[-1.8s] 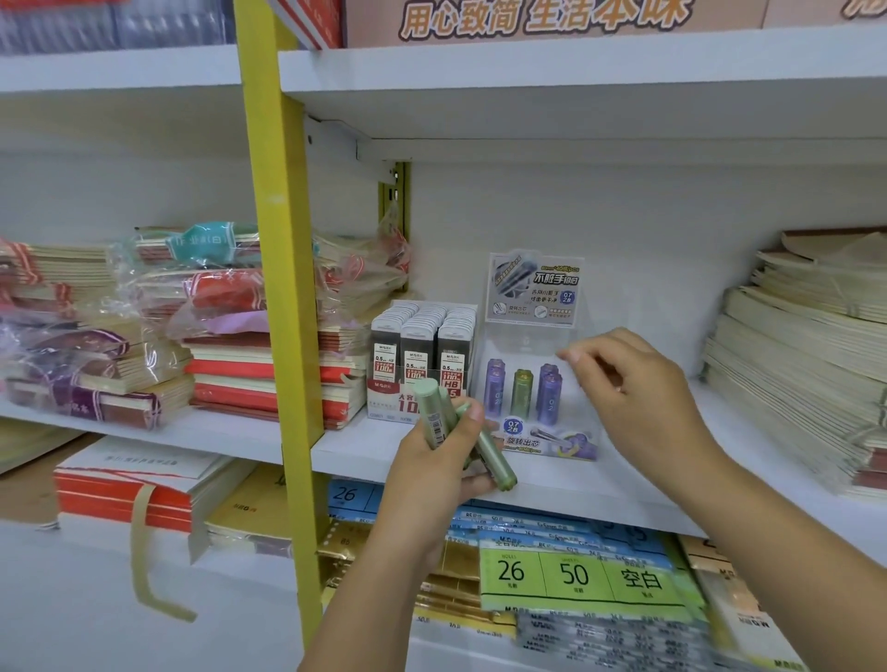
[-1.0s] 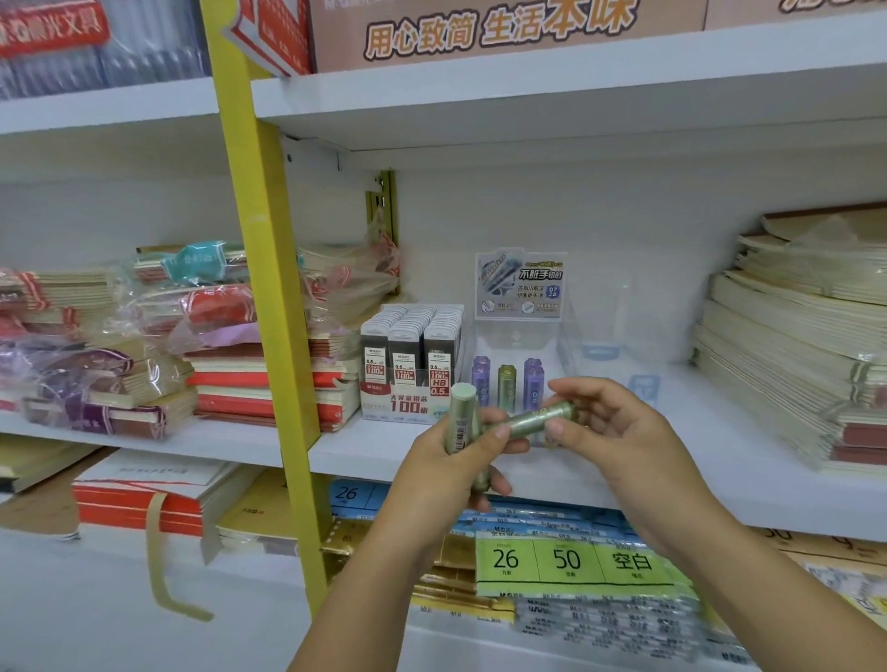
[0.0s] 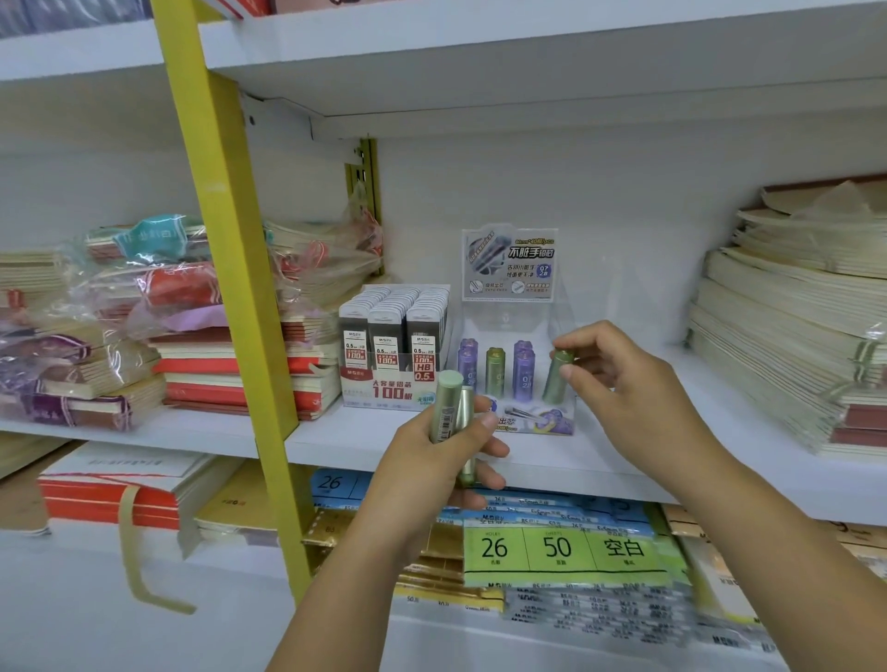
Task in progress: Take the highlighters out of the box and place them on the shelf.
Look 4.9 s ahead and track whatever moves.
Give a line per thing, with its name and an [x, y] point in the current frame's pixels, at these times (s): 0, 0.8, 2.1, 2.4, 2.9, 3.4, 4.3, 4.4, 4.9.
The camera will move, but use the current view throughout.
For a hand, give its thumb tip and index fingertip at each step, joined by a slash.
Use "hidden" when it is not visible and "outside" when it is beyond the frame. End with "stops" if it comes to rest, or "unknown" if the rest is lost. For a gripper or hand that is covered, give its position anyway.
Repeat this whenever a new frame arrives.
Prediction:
green highlighter: [466, 432] [496, 427] [491, 340] [494, 339] [493, 348] [492, 356] stops
green highlighter: [446, 407] [451, 421] [420, 381] [432, 373] [432, 371] [450, 373] [521, 425] [530, 402] [556, 325]
left hand: [490, 411]/[494, 403] [504, 448]/[513, 437] [420, 396]/[430, 407] [435, 391]/[451, 390] [436, 389]/[451, 391] [450, 392]/[462, 389] [489, 400]/[494, 372] [486, 398]/[493, 370] [490, 420]/[494, 378]
right hand: [560, 368]/[555, 351] [509, 409]/[494, 383] [494, 338]/[481, 314] [498, 333]/[484, 315] [498, 332]/[486, 316] [478, 313]/[455, 292] [497, 416]/[490, 383] [509, 386]/[495, 336] [565, 316]/[556, 284]

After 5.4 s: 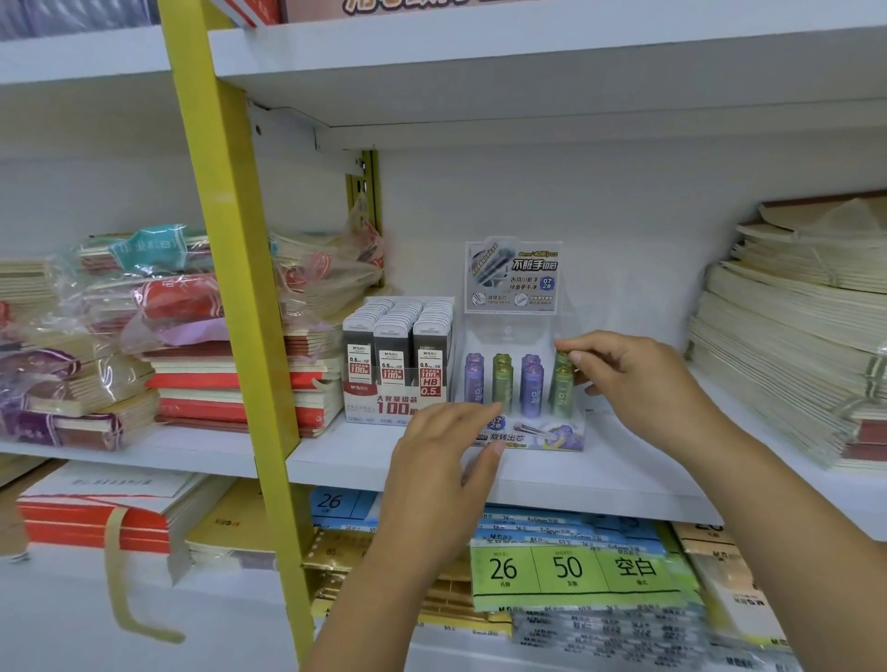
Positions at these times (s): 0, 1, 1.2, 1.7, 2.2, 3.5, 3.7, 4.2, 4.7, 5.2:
left hand: [501, 438]/[506, 395] outside outside outside outside outside outside outside outside outside
right hand: [573, 354]/[550, 343] outside outside outside outside outside outside outside outside outside

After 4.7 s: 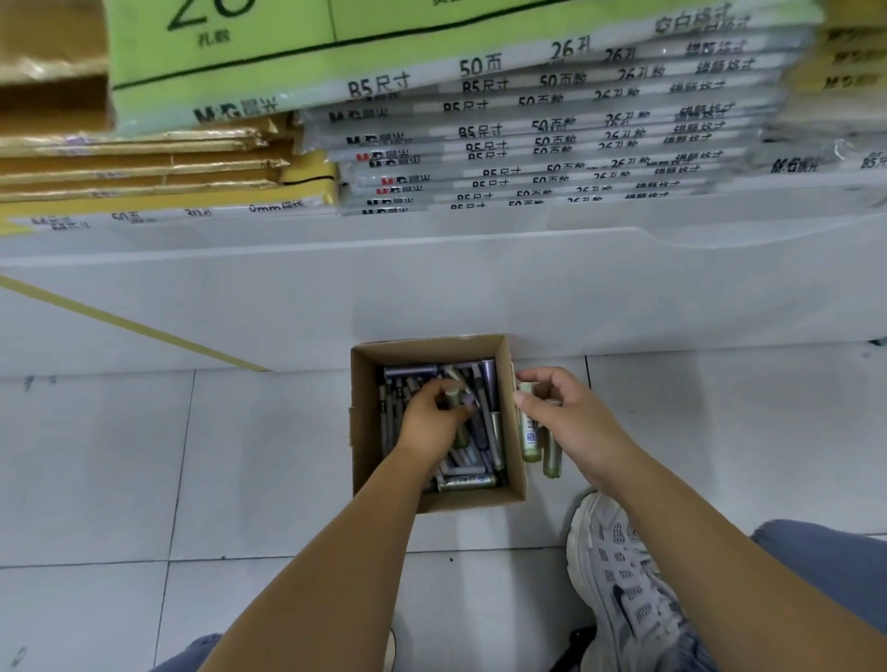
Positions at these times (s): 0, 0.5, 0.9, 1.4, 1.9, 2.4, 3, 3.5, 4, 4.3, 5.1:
green highlighter: [553, 449] [516, 453] [460, 451] hidden hidden hidden hidden hidden hidden hidden hidden
green highlighter: [529, 423] [478, 427] [377, 380] hidden hidden hidden hidden hidden hidden hidden hidden
purple highlighter: [477, 423] [424, 391] [157, 300] hidden hidden hidden hidden hidden hidden hidden hidden
green highlighter: [457, 416] [399, 398] [169, 396] hidden hidden hidden hidden hidden hidden hidden hidden
left hand: [471, 399]/[464, 385] [400, 372]/[402, 343] [120, 205]/[66, 59] unknown
right hand: [515, 389]/[514, 373] [442, 407]/[434, 384] [236, 340]/[295, 255] unknown

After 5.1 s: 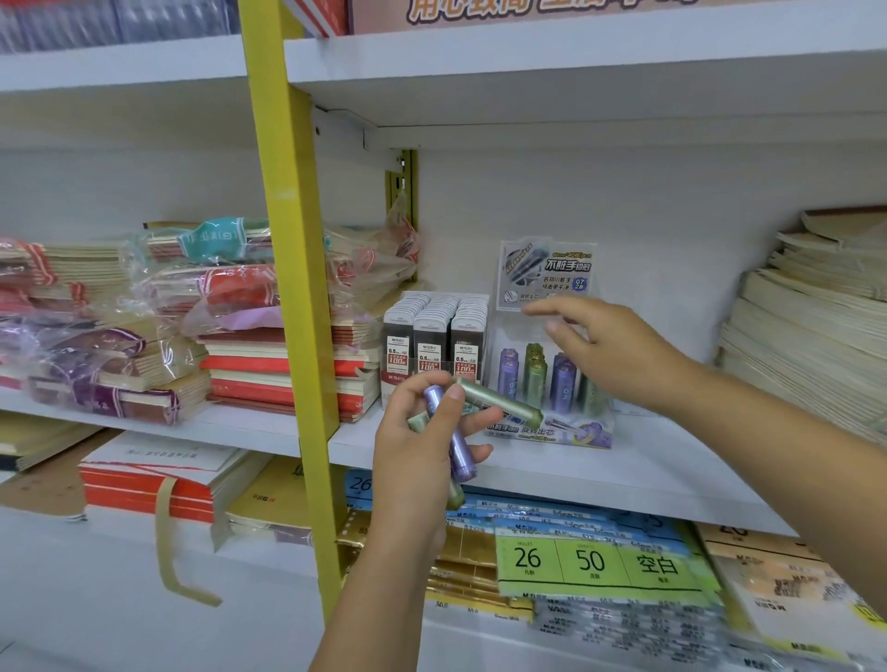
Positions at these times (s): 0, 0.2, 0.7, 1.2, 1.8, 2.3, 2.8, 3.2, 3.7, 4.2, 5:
green highlighter: [500, 402] [503, 394] [562, 371] [591, 347] [588, 362] hidden hidden hidden hidden hidden hidden
purple highlighter: [450, 432] [456, 432] [491, 448] [488, 442] [494, 434] [530, 430] [576, 321] [570, 342] [563, 356] stops
green highlighter: [439, 461] [444, 462] [468, 436] [470, 469] [470, 471] [470, 467] [469, 464] [498, 438] [502, 425] [501, 403] [548, 317]
left hand: [457, 382]/[456, 375] [467, 382]/[462, 370] [515, 401]/[516, 384] [498, 400]/[507, 372] [500, 396]/[507, 379] [507, 410]/[504, 387] [497, 408]/[499, 384] [503, 429]/[493, 390] [497, 425]/[485, 391] [488, 407]/[466, 391] [514, 429]/[511, 397]
right hand: [546, 321]/[517, 306] [538, 396]/[517, 386] [591, 367]/[580, 334] [594, 340]/[593, 325] [607, 322]/[583, 317] [548, 457]/[548, 434] [604, 318]/[600, 299] [568, 331]/[574, 317] [559, 344]/[562, 334] [540, 373]/[523, 364] [554, 298]/[550, 286]

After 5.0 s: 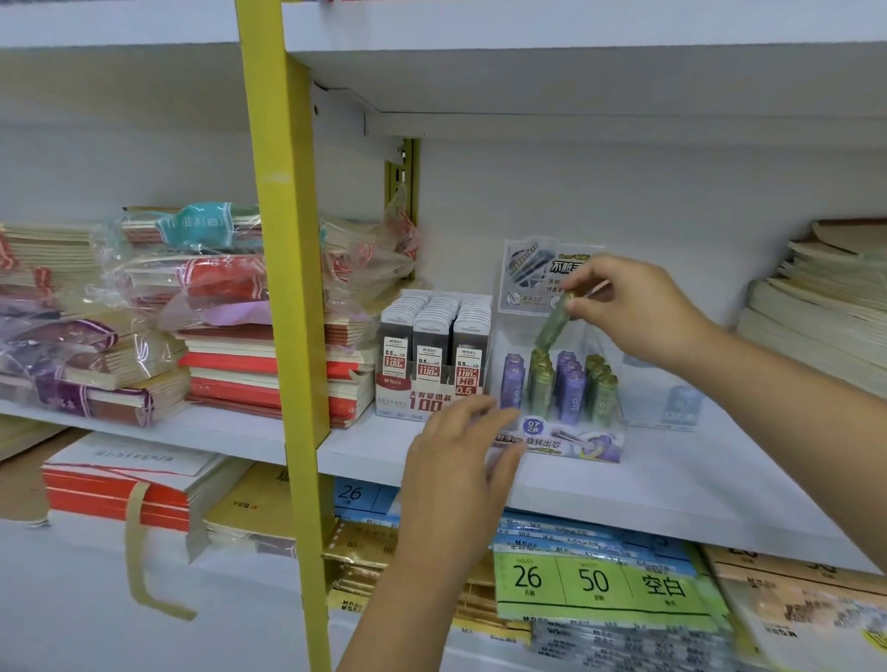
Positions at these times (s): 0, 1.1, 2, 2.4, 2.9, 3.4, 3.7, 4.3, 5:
green highlighter: [556, 321] [539, 361] hidden hidden hidden hidden hidden hidden hidden
left hand: [518, 440]/[515, 406] [502, 451]/[498, 406] outside outside outside outside outside outside outside
right hand: [562, 302]/[559, 289] [575, 280]/[544, 276] outside outside outside outside outside outside outside

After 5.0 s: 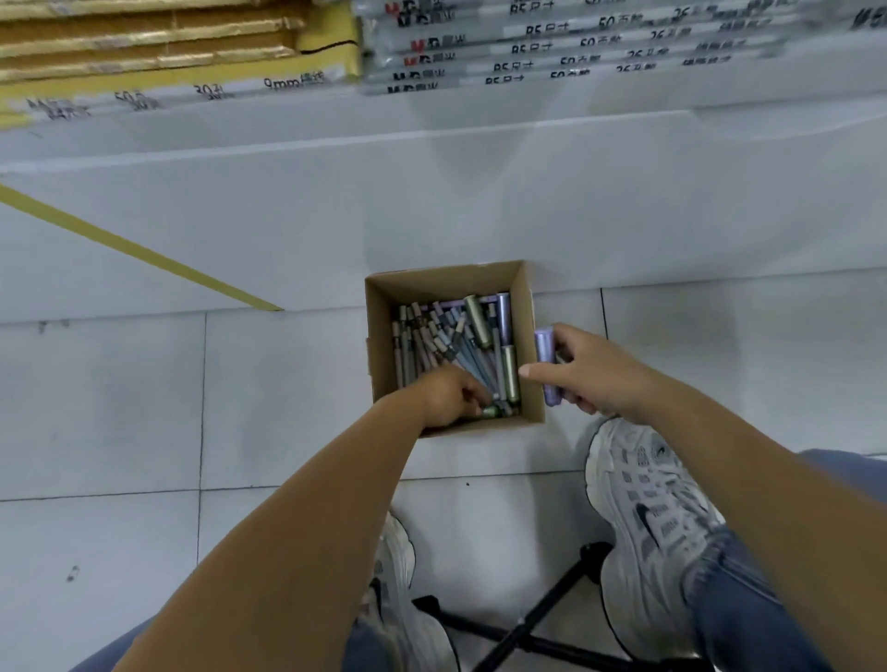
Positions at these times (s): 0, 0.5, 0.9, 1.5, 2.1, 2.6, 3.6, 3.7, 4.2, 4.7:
green highlighter: hidden hidden hidden hidden [564, 373] [583, 344] hidden hidden hidden hidden
purple highlighter: [547, 366] [544, 376] [544, 375] [543, 372] [543, 372] [548, 348] hidden hidden hidden hidden
green highlighter: [482, 412] [476, 415] [481, 385] [493, 384] [489, 381] [452, 352] hidden hidden hidden hidden
green highlighter: [510, 374] [510, 374] [510, 374] [510, 374] [503, 384] [465, 351] hidden hidden hidden hidden
left hand: [473, 410]/[487, 400] [473, 416]/[482, 407] [487, 366]/[488, 350] [502, 372]/[496, 353] [499, 370]/[501, 356] [476, 283]/[507, 288] unknown
right hand: [517, 366]/[531, 353] [514, 377]/[527, 366] [515, 376]/[526, 364] [515, 378]/[529, 366] [517, 380]/[534, 369] [511, 308]/[495, 274] unknown

